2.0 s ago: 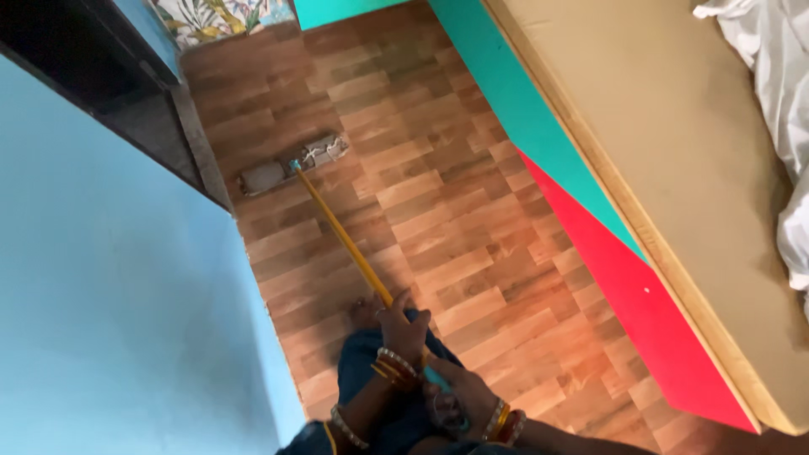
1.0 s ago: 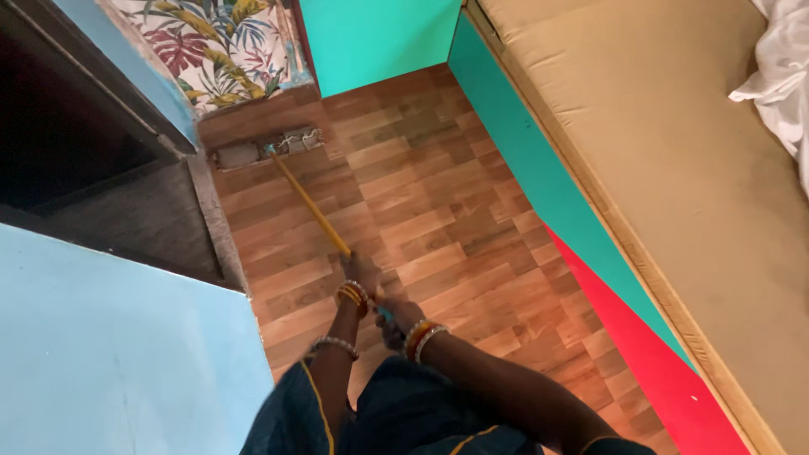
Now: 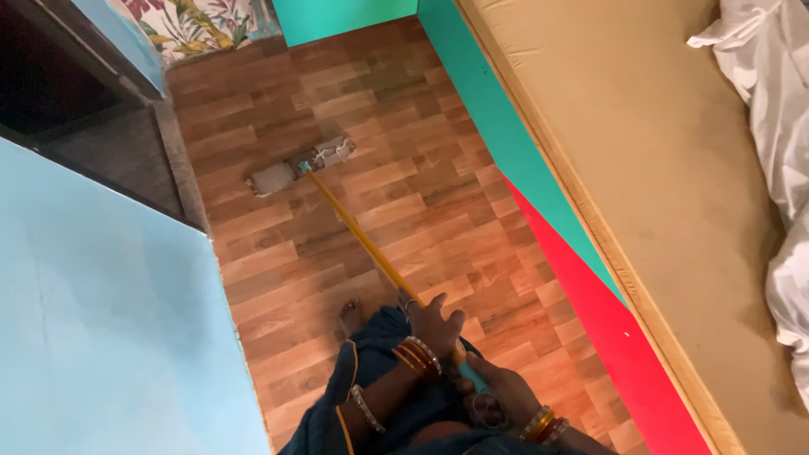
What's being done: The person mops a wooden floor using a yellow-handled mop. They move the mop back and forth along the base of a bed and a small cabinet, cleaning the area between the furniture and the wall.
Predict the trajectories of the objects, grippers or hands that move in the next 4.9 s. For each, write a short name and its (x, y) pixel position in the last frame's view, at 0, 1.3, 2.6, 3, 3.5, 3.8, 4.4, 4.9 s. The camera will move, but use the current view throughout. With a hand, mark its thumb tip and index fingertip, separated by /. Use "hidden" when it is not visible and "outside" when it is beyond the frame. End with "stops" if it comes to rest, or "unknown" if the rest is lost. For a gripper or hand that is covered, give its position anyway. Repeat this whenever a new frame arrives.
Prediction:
yellow-handled flat mop: (358, 234) (295, 118) (358, 156) (324, 100) (339, 111) (390, 142) (414, 167) (360, 99)
left hand: (460, 314)/(441, 295) (363, 183)/(346, 170) (453, 228)/(437, 219) (399, 157)/(383, 155) (418, 180)/(403, 173) (483, 210)/(466, 199) (510, 238)/(495, 225) (432, 169)/(429, 164)
right hand: (472, 354)/(465, 377) (354, 191)/(347, 204) (455, 258)/(451, 277) (390, 165)/(387, 177) (420, 191)/(414, 199) (496, 231)/(497, 246) (523, 273)/(520, 292) (436, 172)/(429, 183)

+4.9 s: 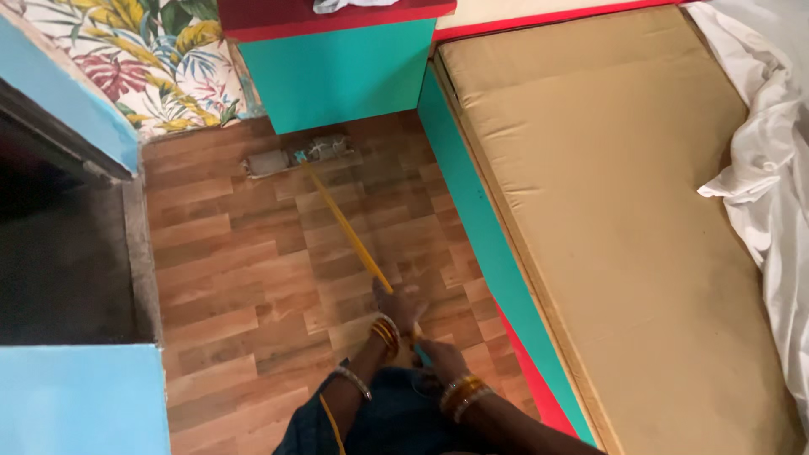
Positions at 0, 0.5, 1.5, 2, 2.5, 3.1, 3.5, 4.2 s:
yellow-handled flat mop: (346, 227) (351, 205) (454, 294) (411, 193) (404, 177) (478, 281) (484, 297) (410, 174)
left hand: (424, 309)/(421, 299) (425, 286)/(413, 267) (555, 403)/(532, 376) (478, 276)/(463, 262) (460, 255)/(445, 241) (552, 376)/(535, 354) (569, 390)/(542, 356) (464, 240)/(461, 237)
right hand: (424, 339)/(416, 351) (428, 315)/(422, 330) (566, 450)/outside (480, 299)/(473, 311) (468, 271)/(464, 289) (588, 425)/(584, 451) (571, 441)/outside (467, 253)/(455, 268)

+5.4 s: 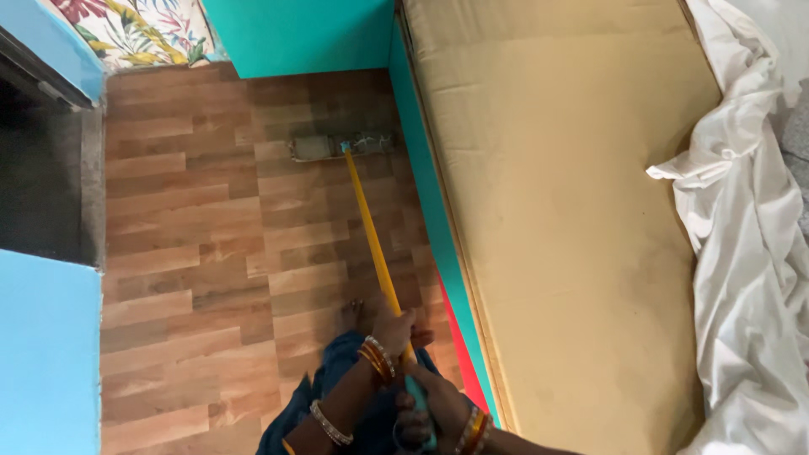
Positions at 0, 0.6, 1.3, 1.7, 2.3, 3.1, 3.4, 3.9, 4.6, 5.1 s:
yellow-handled flat mop: (370, 230) (344, 130) (365, 173) (408, 246) (392, 191) (377, 155) (394, 210) (404, 267) (345, 148) (339, 190)
left hand: (411, 313)/(402, 299) (384, 184)/(381, 202) (410, 248)/(407, 261) (458, 332)/(445, 329) (434, 270)/(431, 278) (408, 215)/(407, 235) (430, 276)/(414, 267) (449, 348)/(427, 329) (383, 206)/(378, 210) (372, 254)/(365, 254)
right hand: (409, 363)/(401, 384) (365, 218)/(364, 231) (404, 279)/(396, 296) (471, 389)/(453, 410) (438, 311)/(430, 324) (404, 247)/(393, 258) (433, 325)/(425, 345) (445, 430)/(439, 434) (362, 239)/(359, 254) (349, 297)/(340, 317)

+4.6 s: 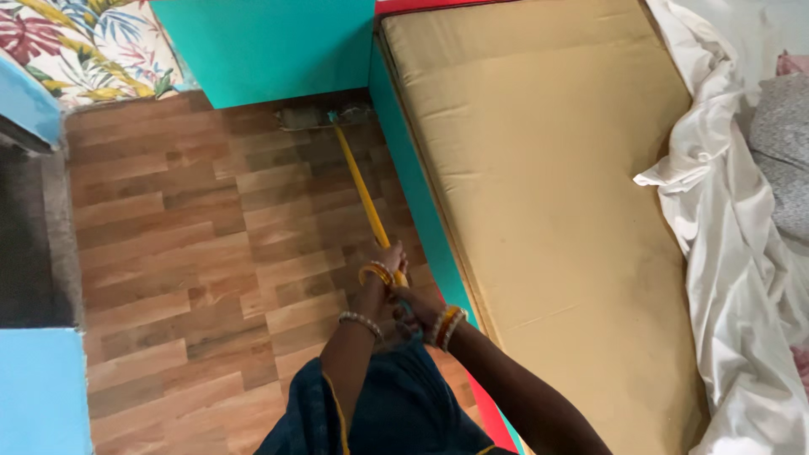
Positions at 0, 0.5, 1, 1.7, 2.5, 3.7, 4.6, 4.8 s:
yellow-handled flat mop: (360, 186) (359, 231) (385, 384) (333, 283) (301, 279) (228, 313) (205, 379) outside
left hand: (399, 239)/(394, 242) (394, 291)/(386, 291) outside/(403, 443) (370, 347)/(366, 354) (337, 336)/(336, 349) (295, 359)/(292, 374) (260, 454)/outside outside
right hand: (395, 285)/(392, 301) (387, 347)/(379, 368) outside (349, 454)/outside (304, 448)/(315, 453) outside outside outside

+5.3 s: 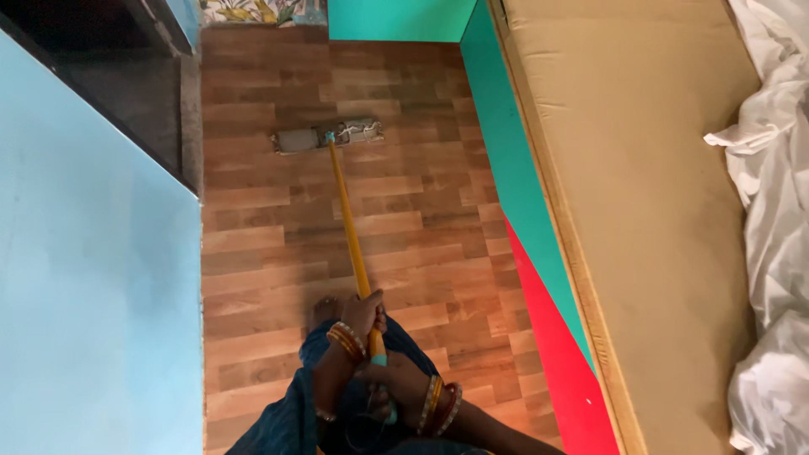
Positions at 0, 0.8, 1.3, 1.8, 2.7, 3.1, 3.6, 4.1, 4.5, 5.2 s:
yellow-handled flat mop: (349, 221) (308, 120) (303, 181) (292, 248) (236, 130) (240, 162) (247, 303) (238, 280) (216, 202) (207, 224)
left hand: (381, 290)/(378, 307) (333, 187)/(329, 200) (328, 255)/(324, 269) (327, 321)/(324, 334) (271, 193)/(271, 208) (281, 234)/(280, 249) (294, 369)/(291, 384) (286, 354)/(286, 363) (263, 256)/(263, 269) (257, 291)/(252, 303)
right hand: (358, 371)/(367, 371) (296, 225)/(294, 232) (290, 325)/(296, 325) (289, 425)/(299, 429) (216, 227)/(220, 232) (230, 282)/(236, 292) outside outside (197, 309)/(201, 321) (193, 356)/(187, 364)

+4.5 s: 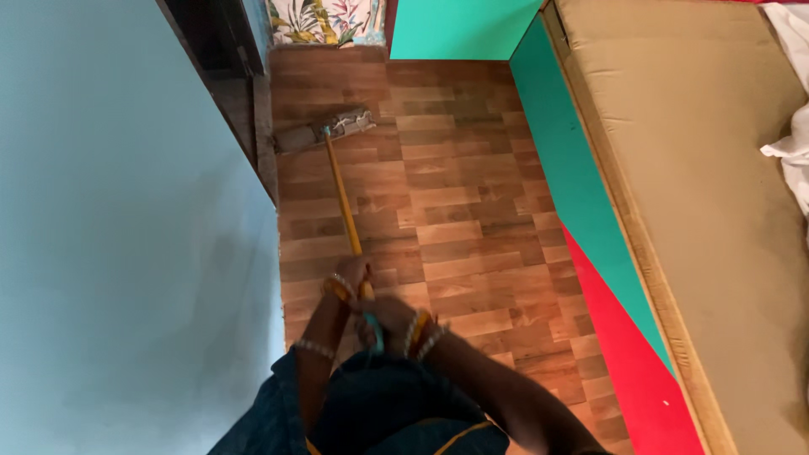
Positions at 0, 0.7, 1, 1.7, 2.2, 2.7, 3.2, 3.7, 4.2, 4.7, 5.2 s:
yellow-handled flat mop: (345, 202) (343, 222) (358, 310) (365, 291) (335, 210) (339, 281) (377, 387) (365, 318) (355, 231) (374, 295) (447, 409)
left hand: (370, 256)/(370, 269) (372, 290)/(368, 301) (395, 392)/(390, 402) (392, 368)/(390, 375) (365, 266)/(359, 282) (376, 352)/(367, 367) outside (398, 397)/(389, 404) (380, 292)/(371, 294) (400, 373)/(391, 371) outside
right hand: (352, 301)/(356, 312) (355, 346)/(349, 354) outside outside (348, 308)/(341, 324) (349, 427)/(343, 442) outside outside (361, 336)/(361, 349) (393, 452)/outside outside

